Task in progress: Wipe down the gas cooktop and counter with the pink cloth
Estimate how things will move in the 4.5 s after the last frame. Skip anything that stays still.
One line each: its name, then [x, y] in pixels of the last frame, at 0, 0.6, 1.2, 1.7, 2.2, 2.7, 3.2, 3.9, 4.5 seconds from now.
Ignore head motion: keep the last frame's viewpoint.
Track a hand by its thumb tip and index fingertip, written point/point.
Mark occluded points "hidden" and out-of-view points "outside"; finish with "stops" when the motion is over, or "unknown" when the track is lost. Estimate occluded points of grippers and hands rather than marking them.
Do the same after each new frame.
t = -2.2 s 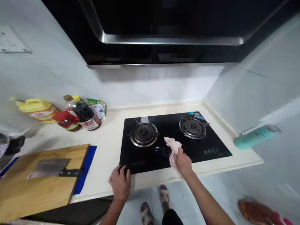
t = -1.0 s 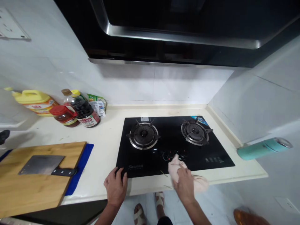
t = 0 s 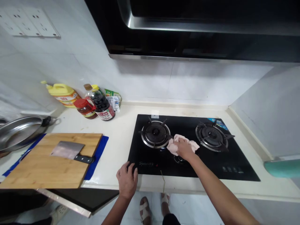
pink cloth: [181, 145] [161, 160] [218, 178] [165, 170] [172, 161] stops
thin bent plant stem: [164, 179] [164, 179] [164, 179] [164, 179] [164, 179] [156, 186] [155, 186] [154, 180] hidden
left hand: [135, 169]/[133, 164] [135, 169]/[133, 164] [135, 168]/[135, 163] [136, 172]/[137, 167] [135, 181]/[137, 175] [133, 182]/[135, 176] [133, 182]/[135, 177] [134, 181]/[136, 176] [136, 176]/[137, 172]
right hand: [178, 150]/[172, 144] [160, 166]/[154, 161] [208, 180]/[213, 175] [170, 172]/[171, 160] [158, 172]/[153, 170] [160, 182]/[155, 182] [158, 184]/[154, 180] [157, 182]/[155, 183] [155, 185]/[153, 180]

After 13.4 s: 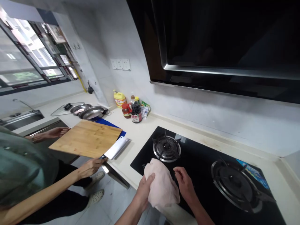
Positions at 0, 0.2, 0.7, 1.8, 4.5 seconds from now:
pink cloth: [161, 184] [159, 182] [156, 178] [160, 177] [202, 151]
left hand: [155, 172]/[156, 171] [158, 172]/[158, 168] [146, 171]/[150, 163] [131, 164]/[132, 159] [133, 158]/[131, 158]
right hand: [175, 172]/[173, 171] [164, 184]/[164, 168] [173, 168]/[169, 169] [158, 174]/[156, 168] [198, 145]/[206, 142]

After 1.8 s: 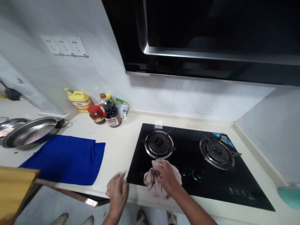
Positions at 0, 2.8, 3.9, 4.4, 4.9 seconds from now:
pink cloth: [162, 178] [188, 135] hidden hidden [189, 161]
left hand: [126, 181]/[125, 175] [126, 173]/[123, 173] [128, 179]/[127, 176] [129, 180]/[128, 177] [129, 176]/[126, 174]
right hand: [160, 176]/[156, 171] [185, 131]/[190, 127] unknown

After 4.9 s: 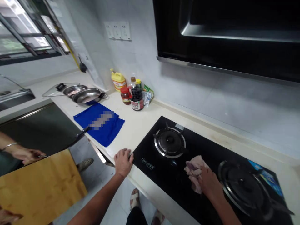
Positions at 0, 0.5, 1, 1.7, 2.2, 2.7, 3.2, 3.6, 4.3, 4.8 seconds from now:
pink cloth: [197, 173] [177, 165] [185, 166] [196, 168] [222, 212] [198, 215] [202, 174] [194, 169] outside [221, 217]
right hand: [199, 175]/[197, 167] [186, 172]/[178, 165] unknown

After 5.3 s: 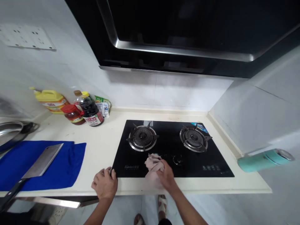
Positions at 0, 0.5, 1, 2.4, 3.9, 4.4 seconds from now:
pink cloth: [154, 169] [171, 143] [169, 144] [182, 149] [154, 161] [140, 173]
right hand: [158, 170]/[157, 161] [166, 143]/[171, 136] [172, 148]/[168, 142] [184, 152]/[179, 146] [152, 164]/[148, 166] [138, 179]/[133, 172]

